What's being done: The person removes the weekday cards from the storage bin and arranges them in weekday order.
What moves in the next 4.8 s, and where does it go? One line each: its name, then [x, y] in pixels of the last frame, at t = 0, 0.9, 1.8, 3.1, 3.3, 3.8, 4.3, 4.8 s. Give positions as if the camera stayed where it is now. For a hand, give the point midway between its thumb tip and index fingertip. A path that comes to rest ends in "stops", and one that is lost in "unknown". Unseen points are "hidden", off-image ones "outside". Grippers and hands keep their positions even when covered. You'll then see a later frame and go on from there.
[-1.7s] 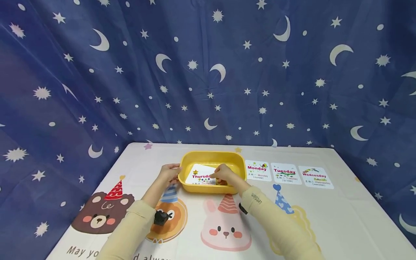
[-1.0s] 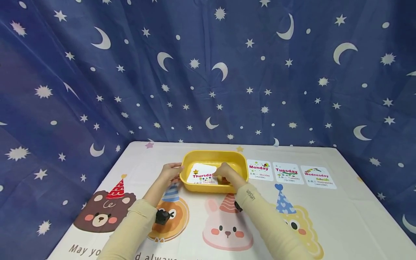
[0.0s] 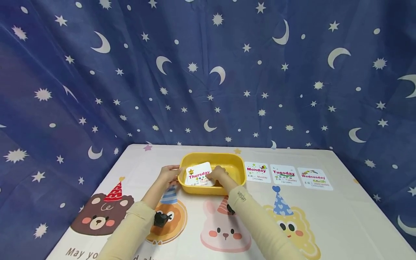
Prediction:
Thursday card: [199, 174] [207, 170] [216, 169] [249, 187] [257, 194] [268, 199] [260, 197] [260, 198]
right hand: [210, 174] [214, 171] [222, 165] [252, 183] [261, 190] [271, 197] stops

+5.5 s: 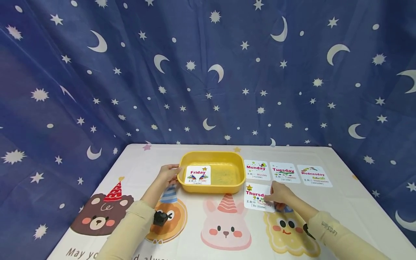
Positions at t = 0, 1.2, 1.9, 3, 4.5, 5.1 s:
Friday card: [198, 175] [198, 175] [198, 175] [198, 175] [202, 172] [212, 164]
right hand: [268, 198] [247, 170] [224, 165] [207, 175] [208, 178] [217, 167]

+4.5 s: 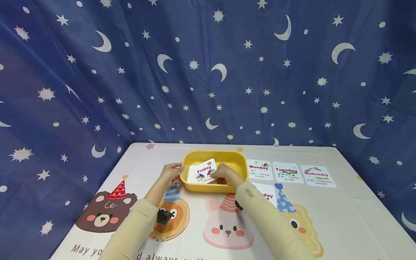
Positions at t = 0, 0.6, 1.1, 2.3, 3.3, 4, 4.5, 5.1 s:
Friday card: [204, 171] [214, 163] [222, 160] [250, 166] [276, 179] [295, 197] stops
right hand: [211, 177] [219, 166] [228, 162] [256, 167] [285, 180] [304, 198] [304, 199] [284, 181]

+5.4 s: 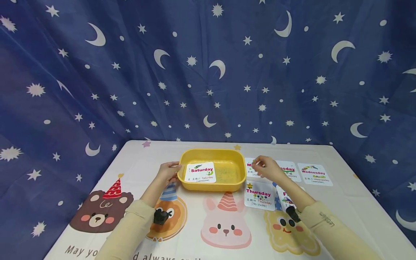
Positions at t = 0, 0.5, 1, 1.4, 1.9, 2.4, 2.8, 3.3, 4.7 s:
Saturday card: [200, 172] [200, 172] [200, 172] [200, 172] [199, 170] [206, 168] [213, 165] [232, 165] [297, 190]
right hand: [251, 167] [211, 169] [204, 174] [208, 175] [207, 176] [210, 170] [218, 164] [237, 163] [306, 186]

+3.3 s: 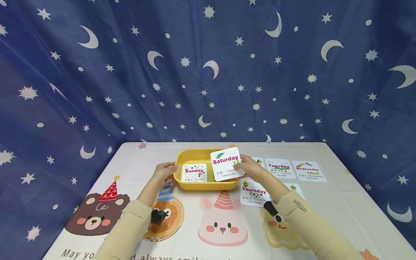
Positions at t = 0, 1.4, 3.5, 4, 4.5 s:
Saturday card: [227, 164] [291, 187] hidden [319, 197] [319, 197]
right hand: [232, 162] [300, 183] unknown

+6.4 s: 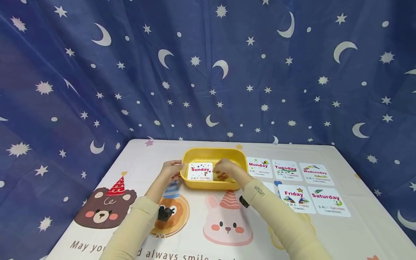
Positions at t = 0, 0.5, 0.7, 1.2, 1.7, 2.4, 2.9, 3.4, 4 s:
Sunday card: [200, 171] [199, 171] [199, 171] [200, 169] [204, 164] [213, 160] [228, 165] [250, 190] [265, 221]
right hand: [213, 170] [210, 166] [208, 168] [206, 171] [210, 164] [221, 160] [236, 163] [256, 188] [270, 219]

